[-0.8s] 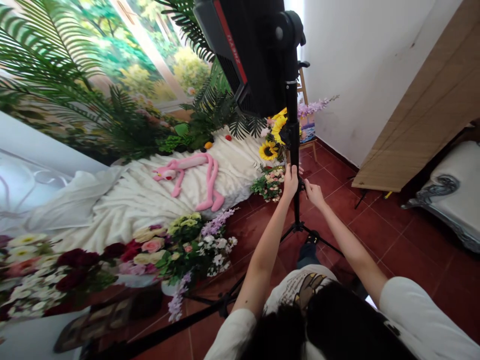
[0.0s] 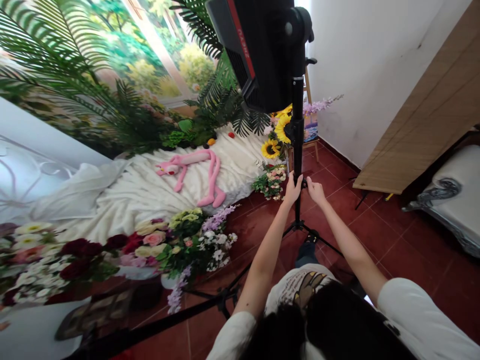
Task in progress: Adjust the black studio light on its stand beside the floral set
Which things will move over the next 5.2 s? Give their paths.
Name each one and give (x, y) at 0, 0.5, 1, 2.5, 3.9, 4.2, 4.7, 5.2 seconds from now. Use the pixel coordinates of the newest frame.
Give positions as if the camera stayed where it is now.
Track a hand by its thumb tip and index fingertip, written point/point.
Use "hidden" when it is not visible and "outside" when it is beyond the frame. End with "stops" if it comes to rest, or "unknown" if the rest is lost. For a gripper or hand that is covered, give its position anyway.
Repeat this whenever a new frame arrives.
black red-striped studio light on tripod stand: (298, 122) (297, 123) (272, 228) stops
black dome-shaded lamp on tripod stand: (154, 328) (154, 328) (154, 328) outside outside outside outside hidden
left hand: (302, 175)/(301, 172) (302, 176)/(299, 170) (284, 209)/(287, 210) unknown
right hand: (307, 177)/(311, 192) (308, 176)/(311, 193) (297, 200)/(297, 209) (85, 330)/(98, 327) (86, 348)/(67, 349) outside outside outside

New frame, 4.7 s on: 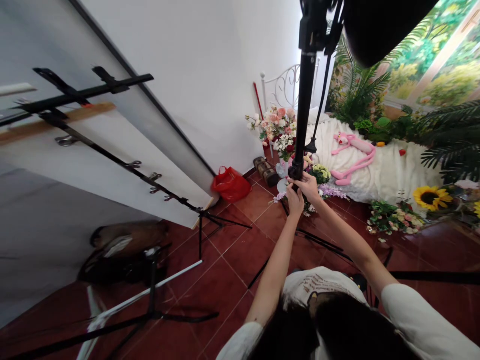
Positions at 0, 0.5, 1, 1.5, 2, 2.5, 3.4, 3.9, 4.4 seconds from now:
black dome-shaded lamp on tripod stand: (301, 135) (302, 125) (300, 127) (299, 129) (300, 129) (300, 129) (300, 135) (301, 141) (300, 139)
right hand: (288, 178)/(290, 174) (288, 165)/(289, 158) (305, 183)/(299, 176) (304, 176)/(298, 174) (298, 176)/(299, 175) (296, 180)/(298, 183) (303, 173)/(298, 178) (311, 190)/(311, 190) (382, 254)/(384, 249)

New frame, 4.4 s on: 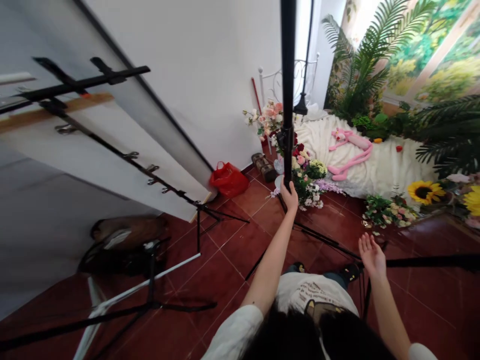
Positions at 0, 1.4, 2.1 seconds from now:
black red-striped studio light on tripod stand: (446, 262) outside outside
black dome-shaded lamp on tripod stand: (288, 125) (345, 200) (345, 200)
left hand: (291, 184)/(285, 179) outside outside
right hand: (371, 241)/(373, 236) outside unknown

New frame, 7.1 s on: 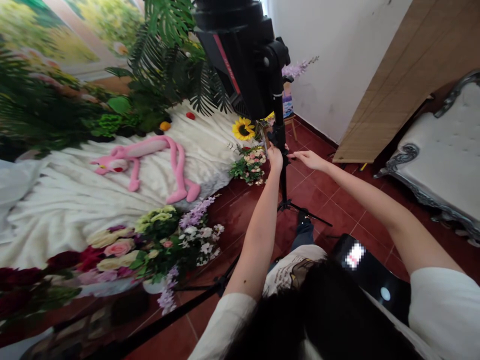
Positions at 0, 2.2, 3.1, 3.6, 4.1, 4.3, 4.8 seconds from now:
black red-striped studio light on tripod stand: (278, 120) (254, 218) stops
left hand: (272, 137)/(284, 143) outside outside outside stops
right hand: (291, 153)/(287, 159) (175, 237)/(188, 243) unknown

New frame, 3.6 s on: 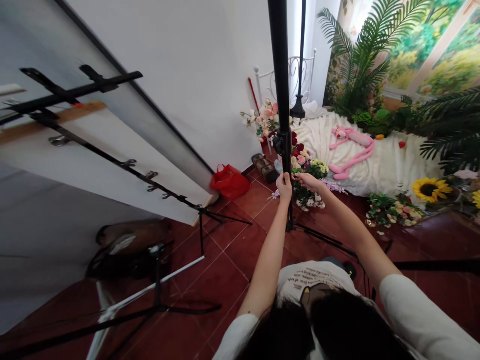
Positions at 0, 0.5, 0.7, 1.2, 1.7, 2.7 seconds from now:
right hand: (293, 174)/(296, 178) (296, 180)/(294, 175) (295, 181)/(295, 175) (297, 167)/(298, 162) (271, 152)/(274, 125) (280, 175)/(279, 160)

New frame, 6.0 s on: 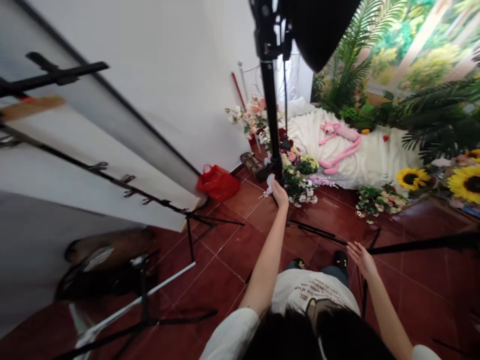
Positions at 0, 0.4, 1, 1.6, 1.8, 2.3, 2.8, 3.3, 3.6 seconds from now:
black red-striped studio light on tripod stand: (446, 242) (446, 242) outside outside outside outside outside outside outside
black dome-shaded lamp on tripod stand: (273, 135) (295, 192) stops
left hand: (275, 185)/(275, 180) (332, 223)/(336, 222) (479, 241)/(473, 231) outside/(477, 235) outside/(478, 234) outside/(474, 235) outside/(477, 231) outside outside
right hand: (356, 244)/(356, 244) (390, 262)/(392, 261) (463, 265)/(458, 260) (479, 250)/(470, 249) (476, 250)/(471, 249) outside/(470, 262) (470, 276)/(462, 268) (470, 262)/(477, 248) (469, 262)/(468, 248)

